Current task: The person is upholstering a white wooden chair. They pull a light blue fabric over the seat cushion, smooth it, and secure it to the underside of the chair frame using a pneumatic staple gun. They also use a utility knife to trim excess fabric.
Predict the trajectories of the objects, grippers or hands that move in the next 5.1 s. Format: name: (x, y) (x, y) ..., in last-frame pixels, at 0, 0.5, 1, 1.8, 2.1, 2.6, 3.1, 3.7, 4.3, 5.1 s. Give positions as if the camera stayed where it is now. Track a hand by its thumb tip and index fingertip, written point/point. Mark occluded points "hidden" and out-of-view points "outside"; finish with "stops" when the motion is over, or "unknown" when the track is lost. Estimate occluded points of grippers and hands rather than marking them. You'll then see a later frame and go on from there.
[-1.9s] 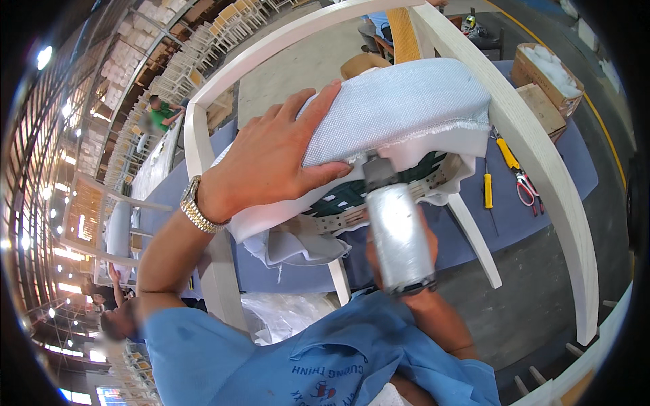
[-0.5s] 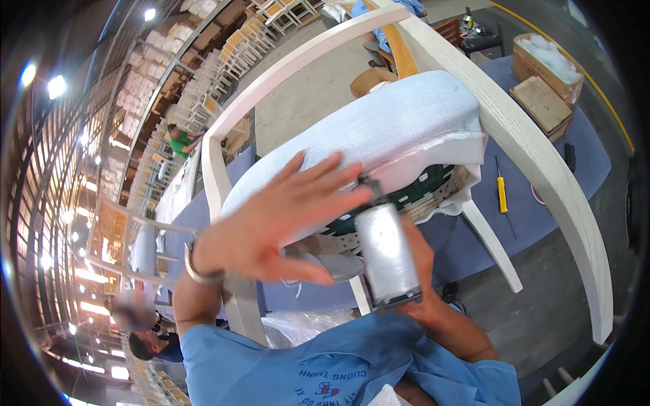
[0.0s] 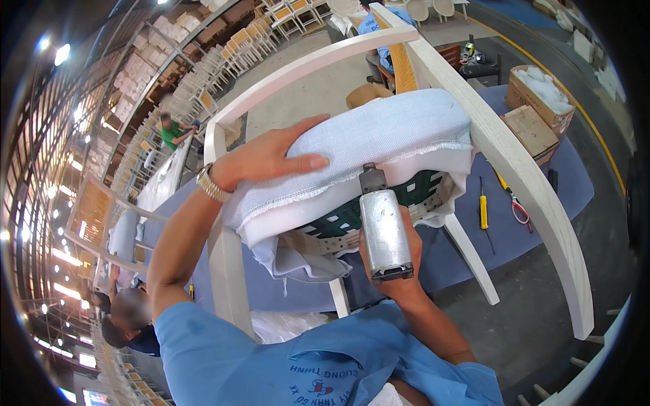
silver pneumatic staple gun: (384, 228) (341, 253) (334, 255) (336, 249) (376, 253) (355, 295) (352, 341) (339, 336) (365, 332) (341, 224)
left hand: (325, 162)/(322, 121) (303, 192)/(320, 117) (301, 193)/(321, 120) (308, 200)/(325, 129) (294, 272)/(293, 207) (220, 317)/(245, 295) (235, 320)/(259, 312) (286, 85)/(304, 89) (311, 167)/(314, 109) (317, 178)/(315, 111)
right hand: (364, 232)/(377, 206) (322, 271)/(332, 233) (319, 265)/(329, 228) (325, 271)/(334, 230) (362, 267)/(369, 245) (353, 313)/(355, 293) (345, 349)/(344, 321) (346, 355)/(348, 328) (348, 342)/(363, 325) (319, 235)/(334, 223)

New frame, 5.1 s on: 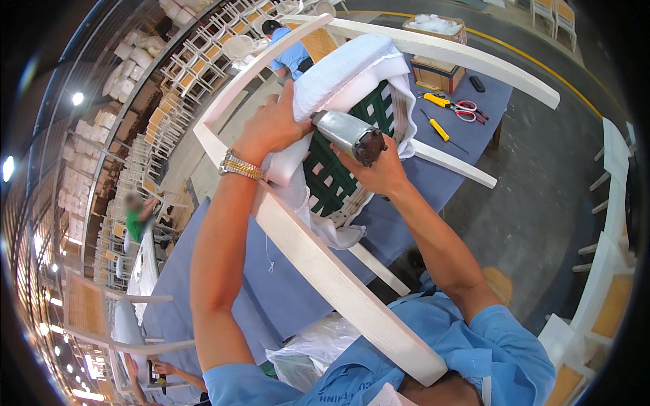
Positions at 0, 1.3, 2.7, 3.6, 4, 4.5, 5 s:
silver pneumatic staple gun: (347, 134) (355, 132) (327, 152) (327, 160) (322, 163) stops
left hand: (309, 123)/(287, 80) (299, 112)/(283, 92) (297, 147)/(284, 88) (289, 148)/(273, 95) (286, 144)/(273, 94) (286, 141)/(276, 91) (275, 142)/(275, 90)
right hand: (335, 152)/(342, 140) (341, 150)/(345, 131) (319, 176)/(325, 150) (318, 185)/(320, 154) (318, 194)/(318, 155) stops

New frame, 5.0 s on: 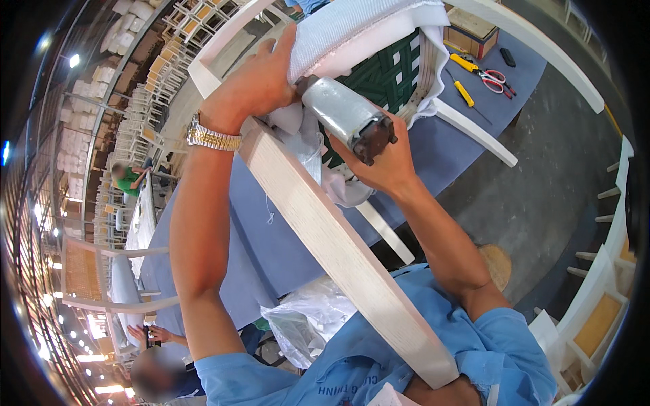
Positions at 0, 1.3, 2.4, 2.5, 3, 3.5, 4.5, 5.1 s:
silver pneumatic staple gun: (344, 115) (389, 103) (333, 136) (329, 126) (344, 132) (316, 140) (316, 135) (311, 141)
left hand: (284, 83)/(287, 24) (317, 91)/(289, 43) (288, 111)/(273, 41) (283, 107)/(274, 38) (272, 54)/(269, 20) (314, 56)/(294, 23) (314, 59)/(297, 22) (318, 60)/(298, 23)
right hand: (330, 147)/(336, 105) (359, 132)/(360, 112) (322, 158)/(324, 123) (320, 152)/(322, 118) (327, 157)/(331, 122) (309, 168)/(311, 123) (305, 167)/(311, 122) (302, 173)/(307, 126)

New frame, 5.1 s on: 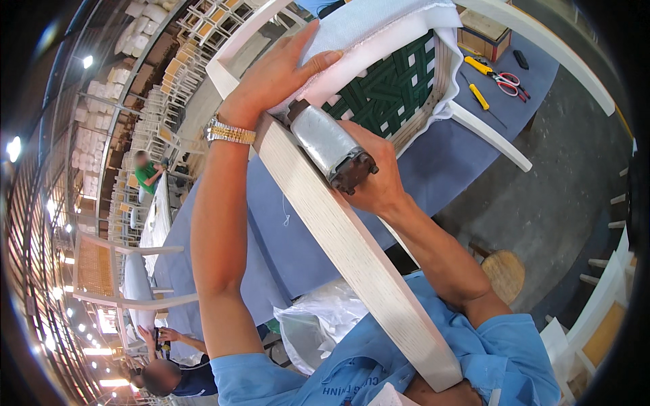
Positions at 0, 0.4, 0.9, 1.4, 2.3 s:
silver pneumatic staple gun: (328, 143) (328, 146) (325, 145) (325, 144) (446, 214)
left hand: (335, 62)/(313, 26) (332, 60)/(317, 24) (329, 54)/(313, 24) (320, 55)/(310, 27) (345, 45)/(319, 18)
right hand: (319, 175)/(325, 127) (319, 174)/(325, 133) (317, 176)/(318, 130) (322, 171)/(326, 132) (437, 228)/(443, 213)

